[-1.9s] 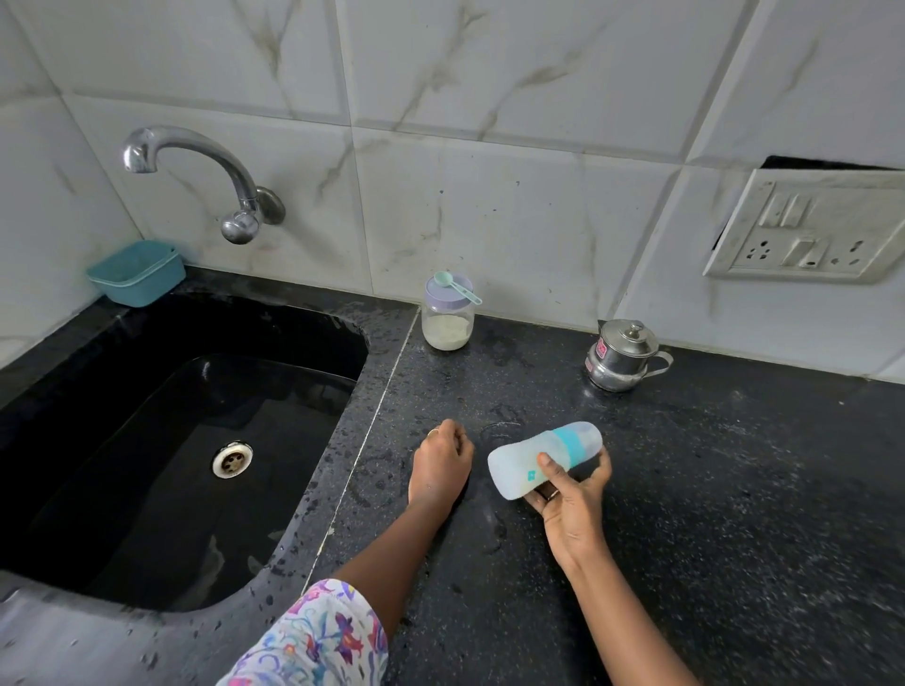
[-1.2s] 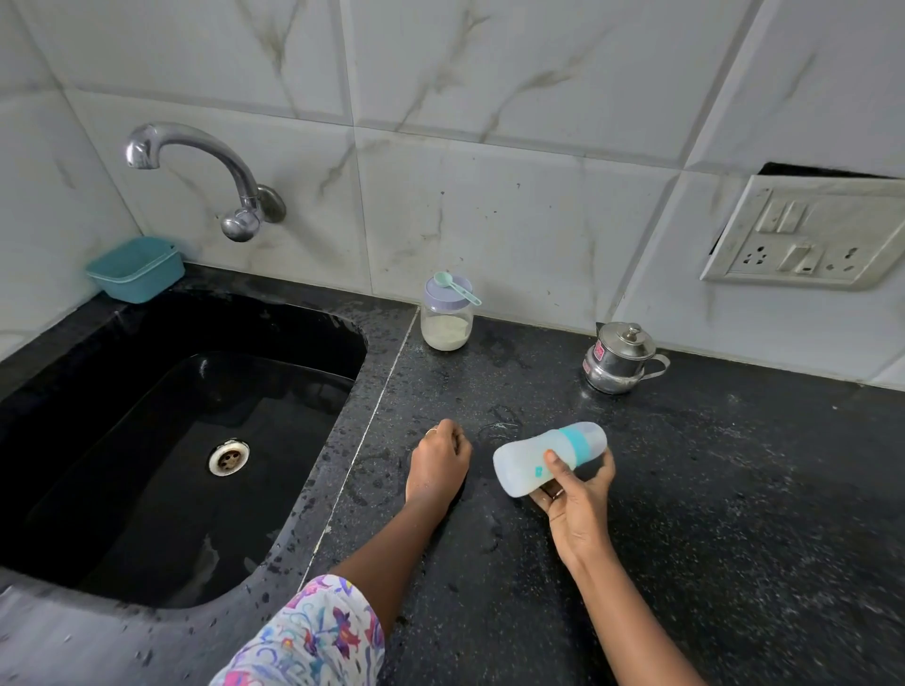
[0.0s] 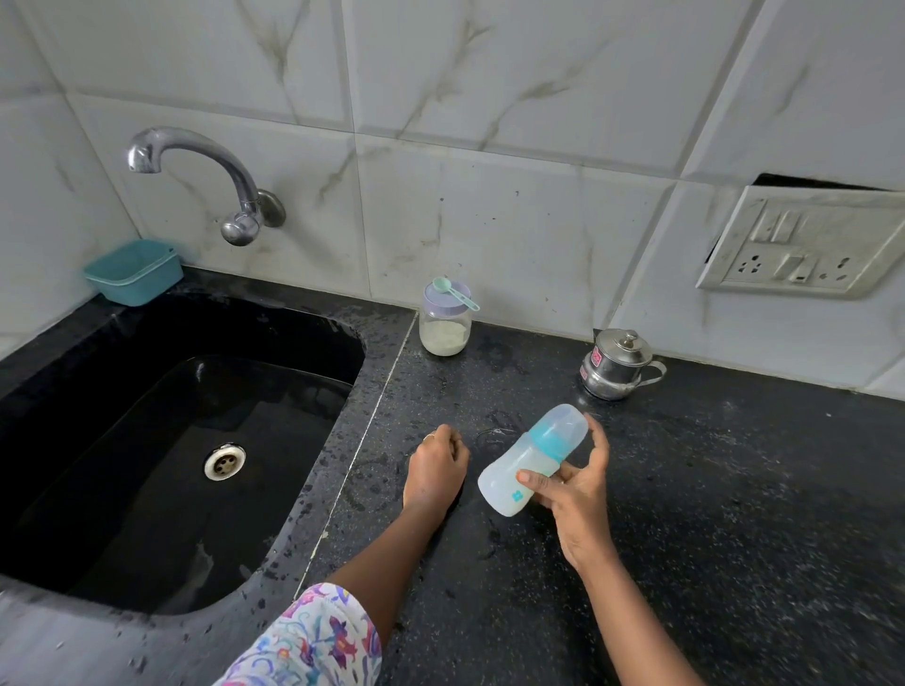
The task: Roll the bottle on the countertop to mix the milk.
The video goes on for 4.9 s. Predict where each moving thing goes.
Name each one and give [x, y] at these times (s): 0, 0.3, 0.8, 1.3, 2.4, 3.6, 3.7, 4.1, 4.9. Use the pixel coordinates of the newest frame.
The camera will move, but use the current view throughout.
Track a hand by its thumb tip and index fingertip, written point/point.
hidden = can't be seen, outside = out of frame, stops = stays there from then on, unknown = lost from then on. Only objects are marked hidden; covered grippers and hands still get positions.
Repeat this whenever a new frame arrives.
right hand: [519, 478]/[575, 415] [528, 464]/[566, 435] [500, 495]/[559, 422] [515, 487]/[564, 422] [552, 456]/[577, 416] [530, 468]/[578, 432] [522, 477]/[573, 432] [533, 470]/[582, 440] [540, 468]/[587, 442]

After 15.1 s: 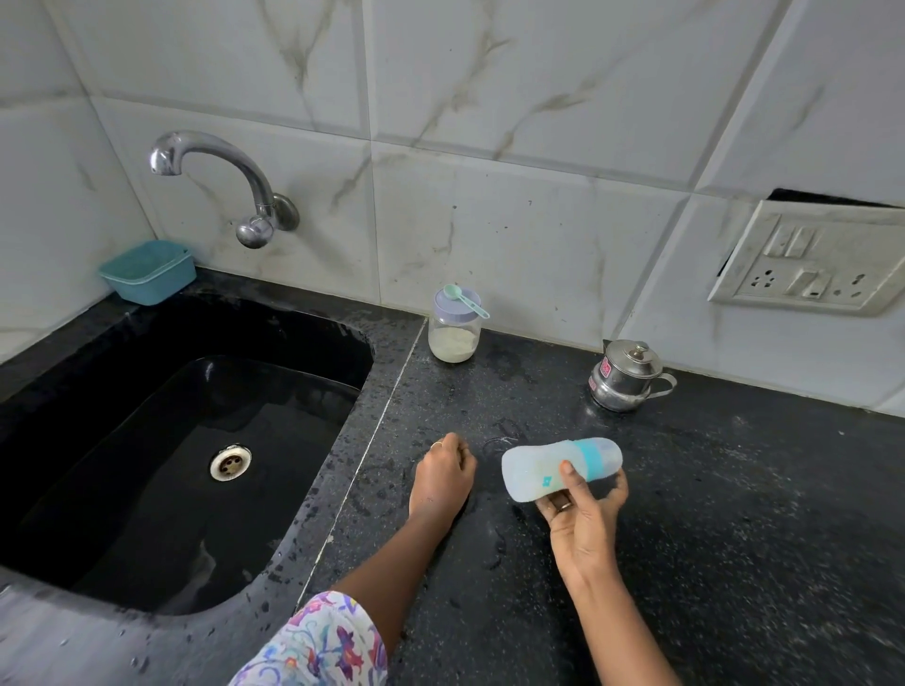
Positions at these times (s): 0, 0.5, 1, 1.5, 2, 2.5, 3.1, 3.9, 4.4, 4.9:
translucent baby bottle with teal collar: [560, 468] [561, 468] [548, 474] [551, 471] [560, 458] [558, 444] [553, 452] [546, 472] [555, 471] [565, 463]
right hand: [553, 468]/[602, 448] [554, 469]/[605, 447] [540, 476]/[595, 444] [544, 473]/[596, 441] [550, 465]/[604, 426] [552, 467]/[607, 399] [572, 448]/[559, 437] [539, 473]/[593, 440] [550, 469]/[601, 449] [564, 461]/[610, 453]

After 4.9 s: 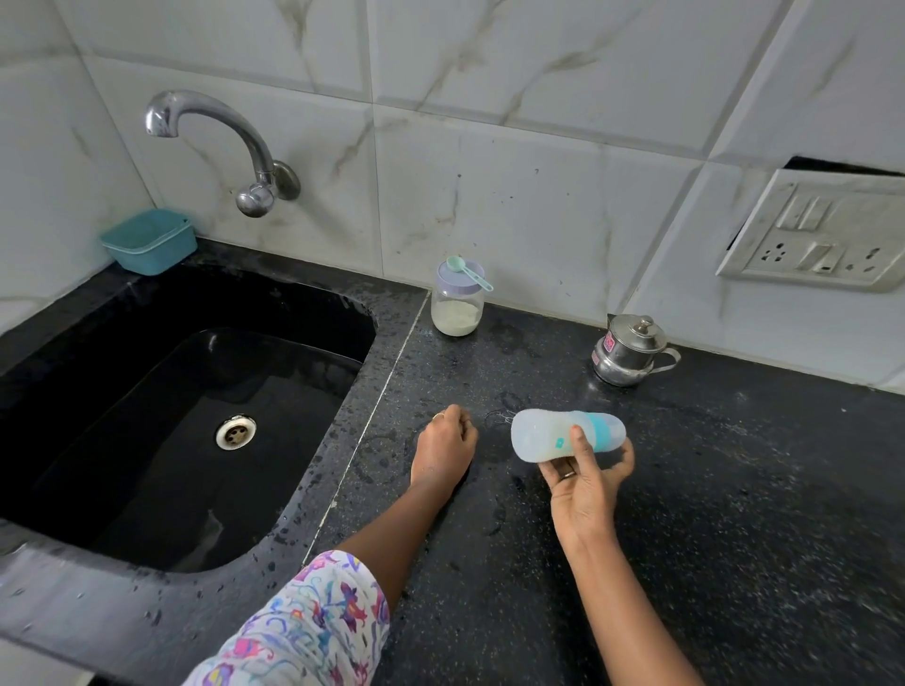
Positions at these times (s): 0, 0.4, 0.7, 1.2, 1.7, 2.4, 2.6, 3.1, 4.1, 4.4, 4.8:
translucent baby bottle with teal collar: [566, 434] [550, 440] [544, 441] [550, 439] [552, 439] [548, 441] [545, 444] [552, 440] [563, 439] [562, 439] [551, 441]
right hand: [565, 432]/[611, 425] [546, 439]/[605, 412] [536, 447]/[599, 406] [545, 440]/[602, 410] [544, 441]/[600, 412] [542, 443]/[598, 411] [541, 444]/[596, 409] [550, 440]/[602, 413] [561, 436]/[608, 420] [558, 436]/[607, 418] [549, 440]/[602, 411]

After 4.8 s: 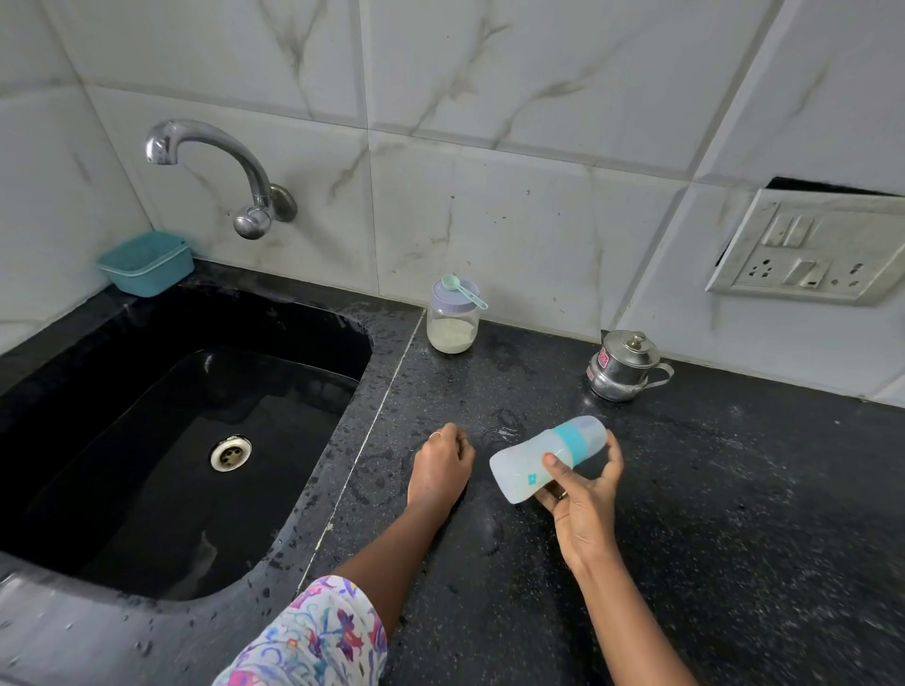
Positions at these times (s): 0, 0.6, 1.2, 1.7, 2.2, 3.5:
translucent baby bottle with teal collar: [547, 458] [547, 461] [549, 433] [572, 338] [580, 319] [516, 406]
right hand: [545, 457]/[597, 428] [543, 461]/[598, 432] [536, 442]/[596, 387] [563, 382]/[632, 271] [559, 388]/[642, 241] [516, 390]/[530, 355]

